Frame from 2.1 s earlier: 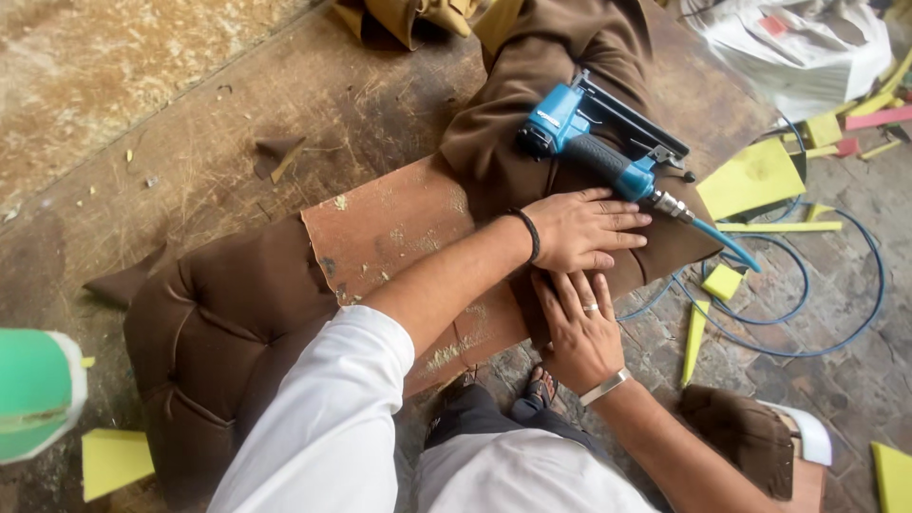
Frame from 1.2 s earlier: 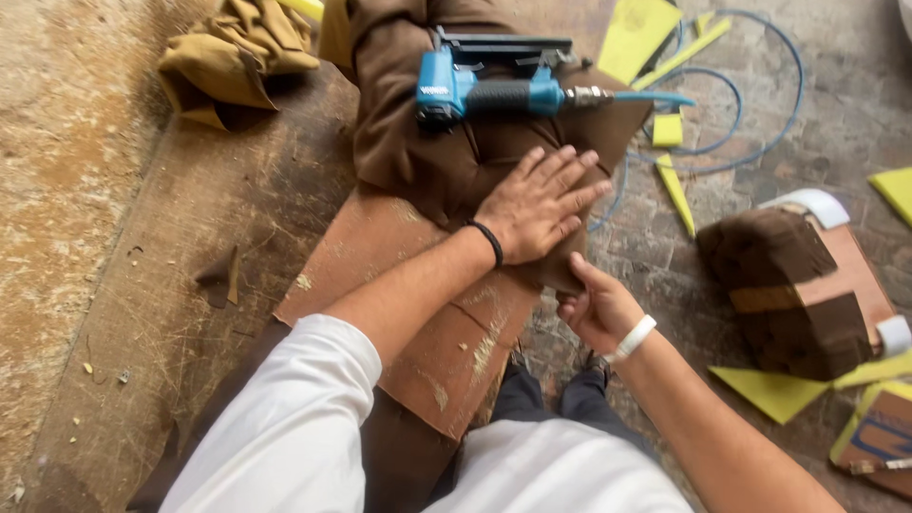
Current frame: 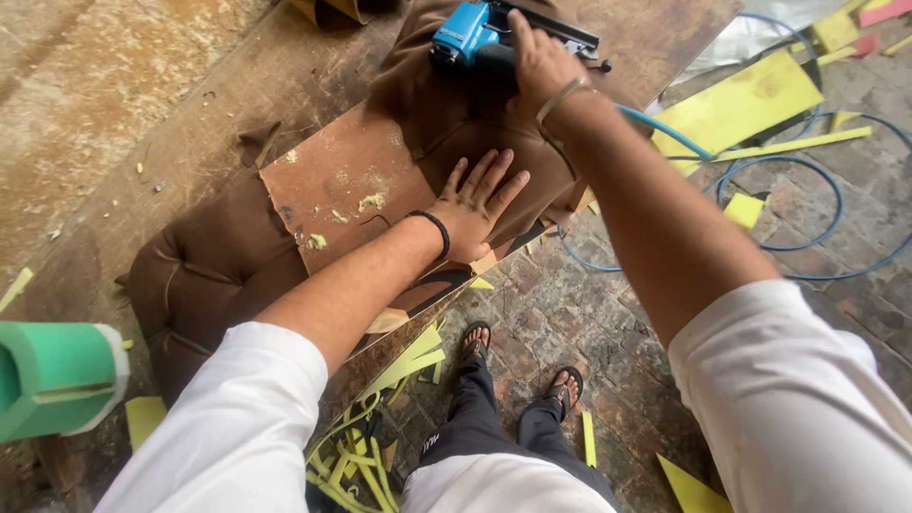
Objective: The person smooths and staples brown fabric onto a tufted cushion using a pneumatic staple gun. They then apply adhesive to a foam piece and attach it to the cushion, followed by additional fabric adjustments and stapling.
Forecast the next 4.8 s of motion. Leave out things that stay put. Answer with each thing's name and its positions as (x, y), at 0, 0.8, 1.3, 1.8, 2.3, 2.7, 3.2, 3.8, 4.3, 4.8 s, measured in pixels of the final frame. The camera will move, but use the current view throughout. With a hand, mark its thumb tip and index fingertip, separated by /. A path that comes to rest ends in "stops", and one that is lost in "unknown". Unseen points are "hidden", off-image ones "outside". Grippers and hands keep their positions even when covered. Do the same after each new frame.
blue pneumatic staple gun: (502, 43) (531, 305) (517, 302) (550, 302) (551, 272) (541, 265) (535, 281) (533, 282) (549, 276) (557, 245)
brown tufted cushion on wooden frame: (406, 185) (422, 168) (422, 159) (421, 164) (415, 162) (413, 160) (422, 157) (416, 164) (416, 162) (433, 172)
left hand: (487, 242)/(524, 171) (484, 246)/(527, 167) (476, 255)/(526, 171) (520, 176)/(504, 118) (513, 192)/(532, 138) (501, 197)/(528, 142) (521, 196)/(537, 139) (520, 186)/(536, 137) (511, 168)/(524, 142) (462, 182)/(483, 175)
right hand: (507, 108)/(518, 10) (515, 320)/(518, 297) (501, 318)/(502, 293) (534, 305)/(541, 308) (578, 274)/(549, 254) (565, 258)/(562, 275) (558, 273)/(530, 269) (549, 271)/(515, 270) (552, 277)/(525, 271) (543, 267)/(551, 274)

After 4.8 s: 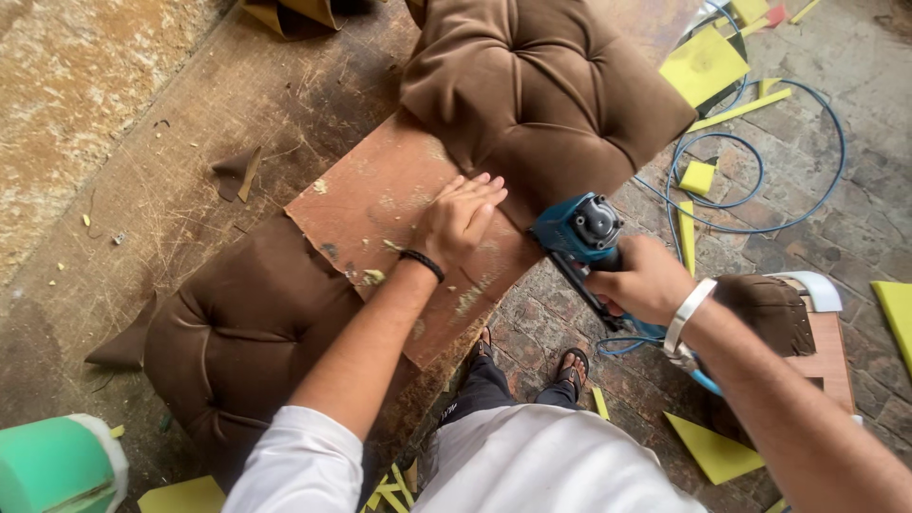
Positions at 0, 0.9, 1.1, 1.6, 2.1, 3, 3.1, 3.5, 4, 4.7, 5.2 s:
blue pneumatic staple gun: (591, 256) (624, 101) (588, 85) (470, 112) (480, 120) (442, 198) (433, 203) (449, 190) (464, 161) (577, 302) (488, 194)
brown tufted cushion on wooden frame: (449, 192) (448, 174) (448, 172) (412, 230) (416, 236) (353, 231) (356, 246) (398, 293) (413, 304) (354, 379) (348, 436)
left hand: (485, 201)/(501, 190) (425, 160)/(438, 138) (423, 166)/(432, 150) (452, 224)/(423, 205) (418, 335)/(366, 339) (433, 286)/(368, 301) (478, 280)/(405, 298) (577, 293)/(486, 316) (585, 295)/(527, 294) outside/(421, 501) (499, 407)/(449, 448)
right hand: (592, 284)/(600, 290) (612, 136)/(607, 104) (622, 107)/(566, 65) (533, 125)/(469, 115) (555, 120)/(574, 70) (493, 246)/(457, 183) (491, 242)/(450, 193) (520, 191)/(471, 165) (518, 182)/(482, 150) (622, 273)/(583, 265) (523, 194)/(503, 191)

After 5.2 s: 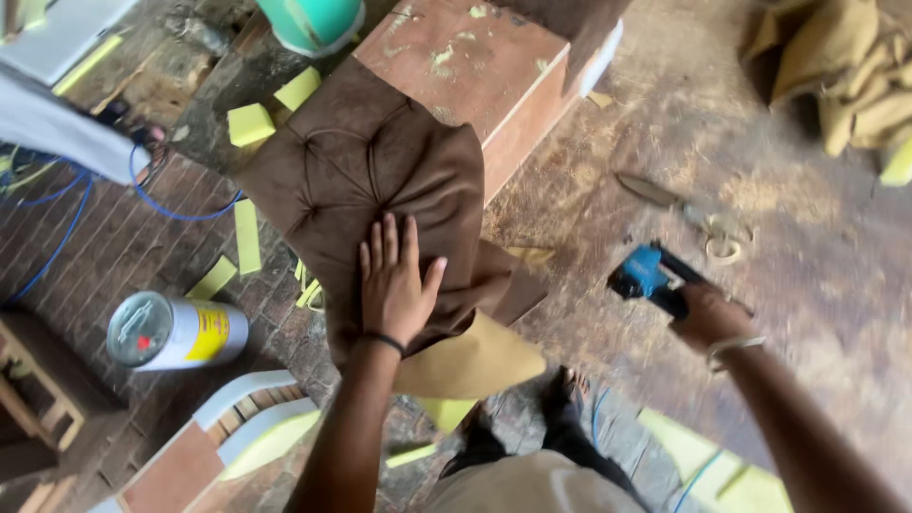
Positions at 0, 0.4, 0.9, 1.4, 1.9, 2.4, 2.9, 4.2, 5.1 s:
blue pneumatic staple gun: (663, 282) (636, 289) (625, 246) (625, 246) (625, 246) (625, 246) (625, 246) (619, 253) (467, 196)
brown tufted cushion on wooden frame: (413, 143) (398, 153) (397, 143) (381, 115) (383, 92) (388, 91) stops
left hand: (435, 269)/(405, 226) (465, 381)/(433, 332) (412, 358)/(405, 356) (357, 359)/(359, 365) (423, 152)/(387, 108) (432, 170)/(399, 98) (427, 174)/(387, 103) (415, 180)/(389, 112) (395, 156)/(393, 116)
right hand: (667, 324)/(673, 304) (612, 302)/(627, 284) (448, 179)/(470, 172) (432, 132)/(450, 154) (440, 127)/(452, 141) (442, 148)/(450, 157) (424, 182)/(422, 185) (600, 287)/(625, 252) (472, 226)/(457, 185)

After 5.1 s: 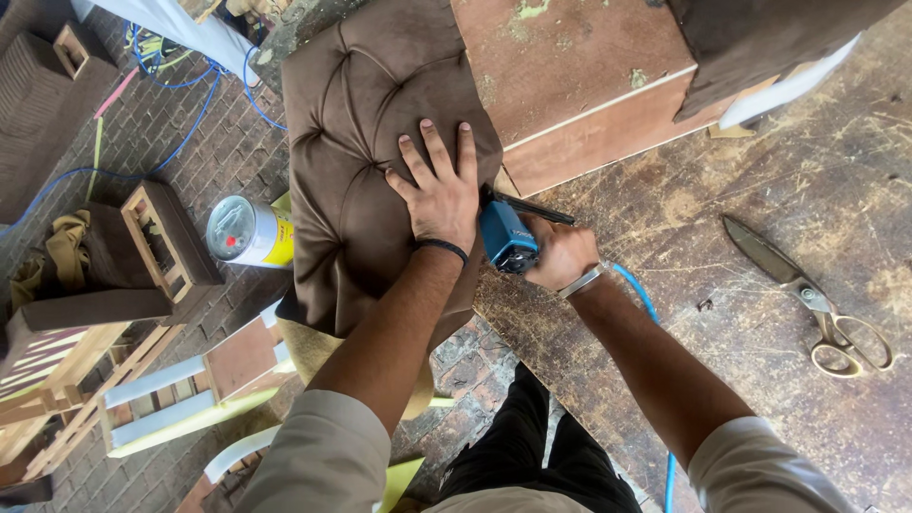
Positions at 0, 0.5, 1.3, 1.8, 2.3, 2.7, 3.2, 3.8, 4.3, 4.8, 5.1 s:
blue pneumatic staple gun: (519, 235) (520, 230) (519, 250) (572, 266) (531, 285) (531, 285) (531, 285) (607, 249) (477, 91) (498, 135) (520, 147)
brown tufted cushion on wooden frame: (463, 100) (466, 101) (462, 109) (453, 130) (461, 117) (454, 117) (461, 127) (465, 122) (451, 110) (464, 108) (473, 99)
left hand: (455, 168)/(459, 124) (453, 178)/(460, 126) (458, 188)/(456, 129) (444, 160)/(420, 112) (454, 164)/(428, 117) (455, 161)/(430, 117) (463, 169)/(445, 120) (486, 171)/(472, 122) (487, 172)/(476, 123) (490, 163)/(478, 116) (494, 161)/(480, 113)
right hand: (531, 256)/(524, 208) (524, 241)/(529, 213) (497, 260)/(493, 243) (554, 298)/(579, 253) (463, 127)/(475, 118) (457, 134)/(479, 140) (530, 213)/(546, 213) (622, 291)/(648, 275) (531, 122)/(551, 115) (543, 168)/(558, 159) (552, 187)/(571, 179)

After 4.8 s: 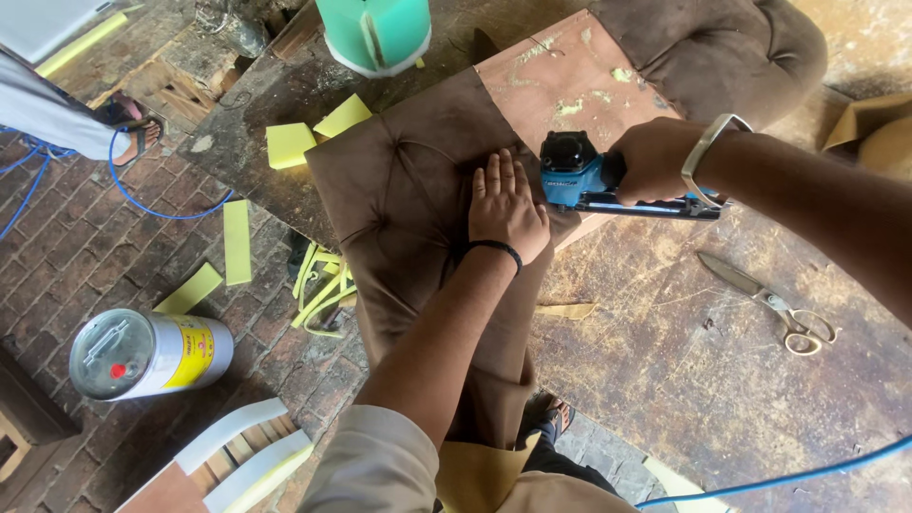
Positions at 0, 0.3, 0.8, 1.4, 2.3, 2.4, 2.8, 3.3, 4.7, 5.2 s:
blue pneumatic staple gun: (606, 178) (625, 186) (650, 248) (591, 278) (650, 310) (656, 314) (627, 273) stops
brown tufted cushion on wooden frame: (499, 150) (508, 140) (515, 150) (510, 154) (511, 157) (511, 160) (497, 197) (446, 209) (478, 240) (473, 230)
left hand: (537, 201)/(511, 156) (539, 198)/(512, 153) (537, 194)/(510, 148) (523, 196)/(498, 147) (514, 206)/(491, 159) (514, 205)/(491, 158) (477, 329)/(459, 271) (419, 425)/(424, 359) (469, 404)/(473, 401) (486, 425)/(482, 421)
right hand: (624, 202)/(623, 192) (632, 217)/(636, 208) (633, 269)/(650, 266) (572, 298)/(574, 291) (631, 331)/(640, 293) (634, 339)/(642, 301) (570, 361)/(570, 337) (435, 462)/(461, 375) (548, 449)/(545, 423) (523, 477)/(531, 458)

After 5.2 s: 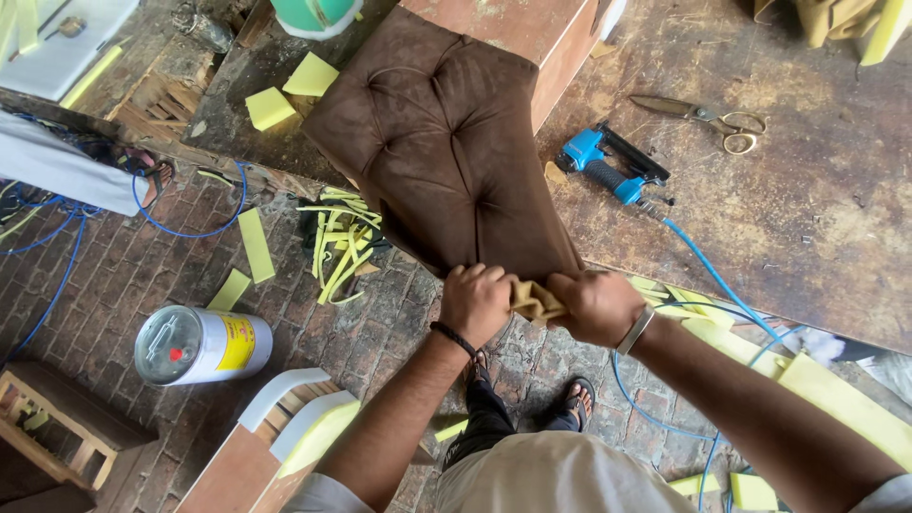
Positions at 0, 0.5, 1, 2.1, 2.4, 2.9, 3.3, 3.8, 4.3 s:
brown tufted cushion on wooden frame: (456, 100) (478, 94) (443, 88) outside outside outside outside outside outside
small clear glass jar: (202, 29) (202, 29) (202, 29) (202, 29) (202, 29) (238, 17) outside outside outside
left hand: (515, 289)/(511, 286) (510, 291)/(503, 293) (520, 299)/(503, 286) (359, 76)/(306, 57) (280, 76)/(270, 66) (262, 40)/outside (260, 30)/outside outside (244, 78)/outside
right hand: (557, 313)/(559, 291) (551, 330)/(562, 314) (636, 185)/(632, 178) (428, 103)/(469, 44) (333, 91)/(340, 47) (325, 69)/(344, 35) (297, 45)/(314, 10) (298, 48)/outside (313, 190)/(354, 164)

